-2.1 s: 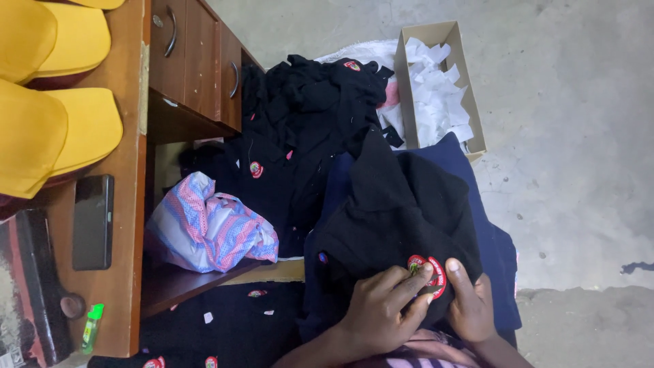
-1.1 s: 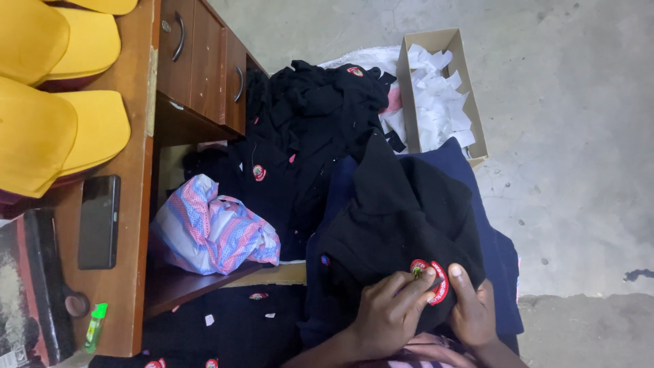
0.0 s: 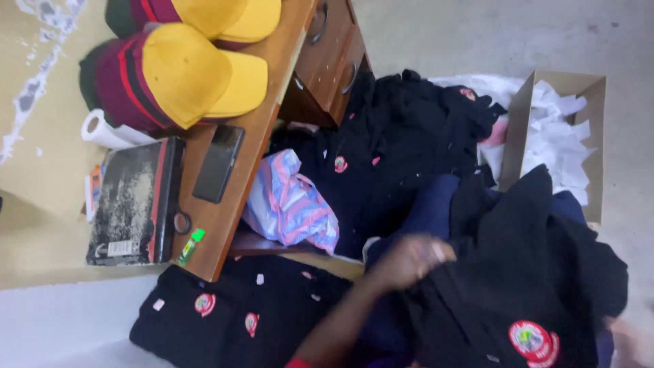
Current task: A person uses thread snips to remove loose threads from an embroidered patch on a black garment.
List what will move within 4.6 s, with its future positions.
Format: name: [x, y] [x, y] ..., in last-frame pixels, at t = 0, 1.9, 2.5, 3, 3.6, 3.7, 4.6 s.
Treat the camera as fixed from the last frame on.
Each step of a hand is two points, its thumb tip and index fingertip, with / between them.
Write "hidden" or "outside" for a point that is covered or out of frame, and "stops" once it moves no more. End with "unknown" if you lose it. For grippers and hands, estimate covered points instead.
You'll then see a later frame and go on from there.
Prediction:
black sweater with red embroidered patch: [516, 276] [524, 198] [519, 260] [521, 261] [514, 259] stops
thread snips with purple handle: hidden hidden [484, 278] [490, 295] [481, 280] [479, 275] [477, 290]
left hand: [439, 247]/[446, 246] [364, 267]/[357, 269] [484, 290]/[486, 248] [492, 304]/[497, 273] [478, 289]/[481, 265] [476, 290]/[480, 265] [477, 297]/[494, 285]

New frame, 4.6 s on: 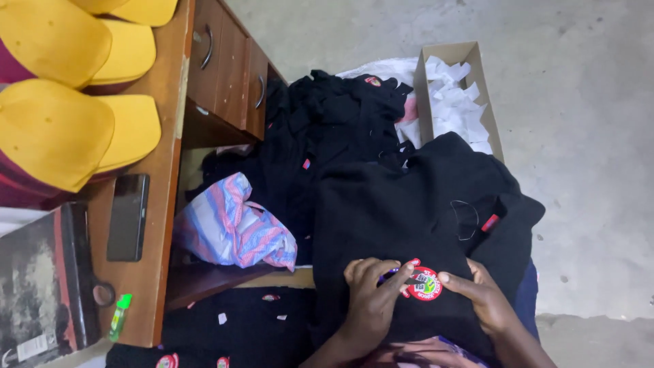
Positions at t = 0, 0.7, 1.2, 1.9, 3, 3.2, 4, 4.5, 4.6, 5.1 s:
thread snips with purple handle: [403, 277] [399, 277] [400, 277] [403, 277] [410, 290] [412, 292] [409, 292] [414, 287] [413, 288] [409, 284]
left hand: [405, 283]/[413, 268] [400, 281]/[406, 268] [401, 282]/[409, 267] [405, 277]/[412, 268] [413, 295]/[409, 276] [416, 299]/[409, 281] [413, 296]/[408, 278] [415, 293]/[415, 276] [413, 292]/[416, 277] [409, 289]/[406, 276]
right hand: [438, 277]/[427, 264] [441, 279]/[430, 263] [445, 277]/[439, 261] [437, 282]/[429, 267] [438, 284]/[430, 271] [439, 283]/[432, 271] [438, 283]/[433, 272] [439, 277]/[435, 270] [440, 276]/[436, 270] [453, 285]/[451, 273]

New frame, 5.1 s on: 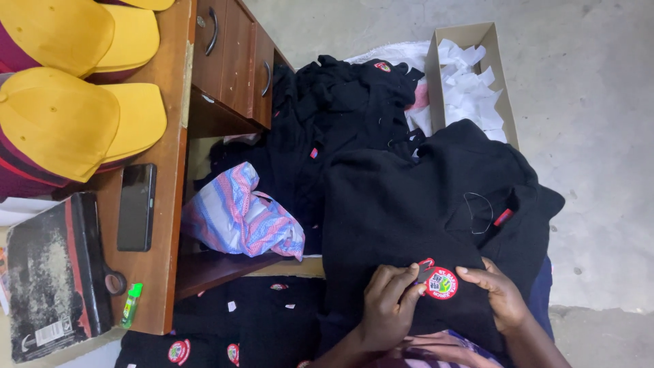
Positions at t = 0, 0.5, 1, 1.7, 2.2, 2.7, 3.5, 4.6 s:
right hand: [464, 277]/[461, 265] [464, 272]/[466, 258] [472, 284]/[464, 275] [467, 268]/[466, 255] [465, 270]/[460, 258] [468, 278]/[462, 266] [467, 264]/[462, 254] [462, 266]/[461, 255]

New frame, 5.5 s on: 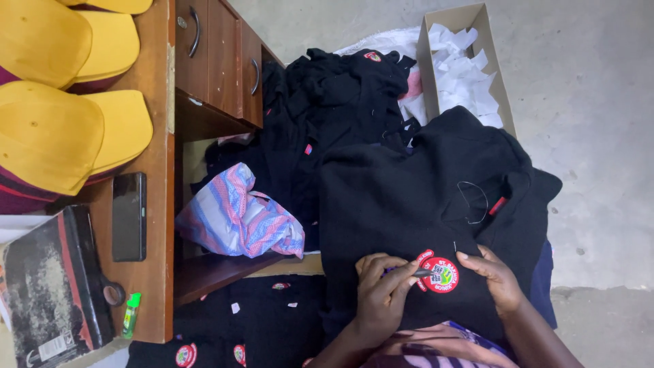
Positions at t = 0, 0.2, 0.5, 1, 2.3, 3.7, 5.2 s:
right hand: [469, 266]/[460, 255] [466, 265]/[461, 252] [468, 263]/[461, 253] [473, 267]/[461, 254] [485, 276]/[458, 258] [464, 265]/[458, 253] [467, 269]/[458, 258]

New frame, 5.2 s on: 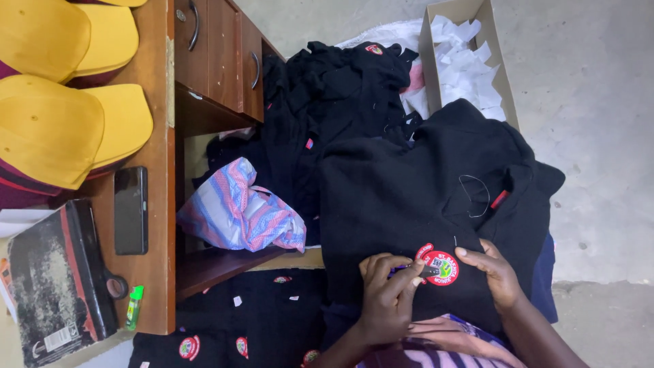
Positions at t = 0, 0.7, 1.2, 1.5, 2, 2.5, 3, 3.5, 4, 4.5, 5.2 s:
thread snips with purple handle: [419, 271] [419, 271] [417, 270] [419, 267] [422, 266] [429, 287] [430, 287] [432, 283] [429, 281] [431, 276] [434, 283]
left hand: [414, 277]/[423, 264] [415, 278]/[425, 264] [418, 273]/[426, 266] [416, 271]/[424, 261] [421, 270]/[425, 260] [432, 292]/[430, 271] [433, 292]/[431, 270] [436, 289]/[434, 269] [434, 286]/[440, 272] [430, 285]/[430, 266] [433, 290]/[433, 270]
right hand: [468, 263]/[459, 252] [461, 250]/[460, 239] [467, 263]/[462, 249] [469, 261]/[459, 251] [467, 258]/[455, 250] [455, 261]/[444, 251] [454, 262]/[445, 254] [454, 260]/[445, 254] [454, 257]/[448, 253] [454, 260]/[447, 250] [455, 259]/[450, 255]

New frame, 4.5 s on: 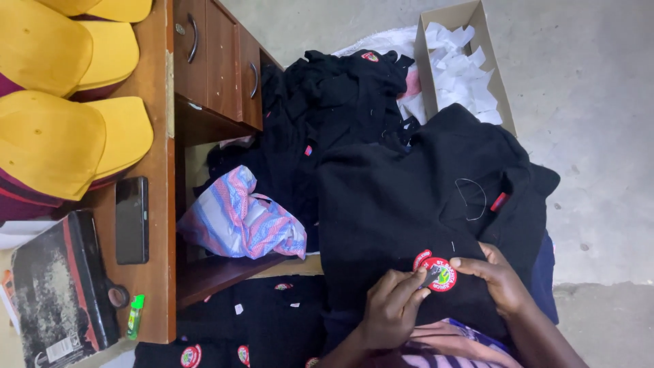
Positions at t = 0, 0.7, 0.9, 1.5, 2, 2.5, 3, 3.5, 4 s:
right hand: [449, 263]/[442, 254] [449, 263]/[445, 259] [449, 263]/[445, 260] [448, 262]/[442, 258] [447, 262]/[443, 257] [445, 263]/[448, 263] [449, 265]/[457, 274] stops

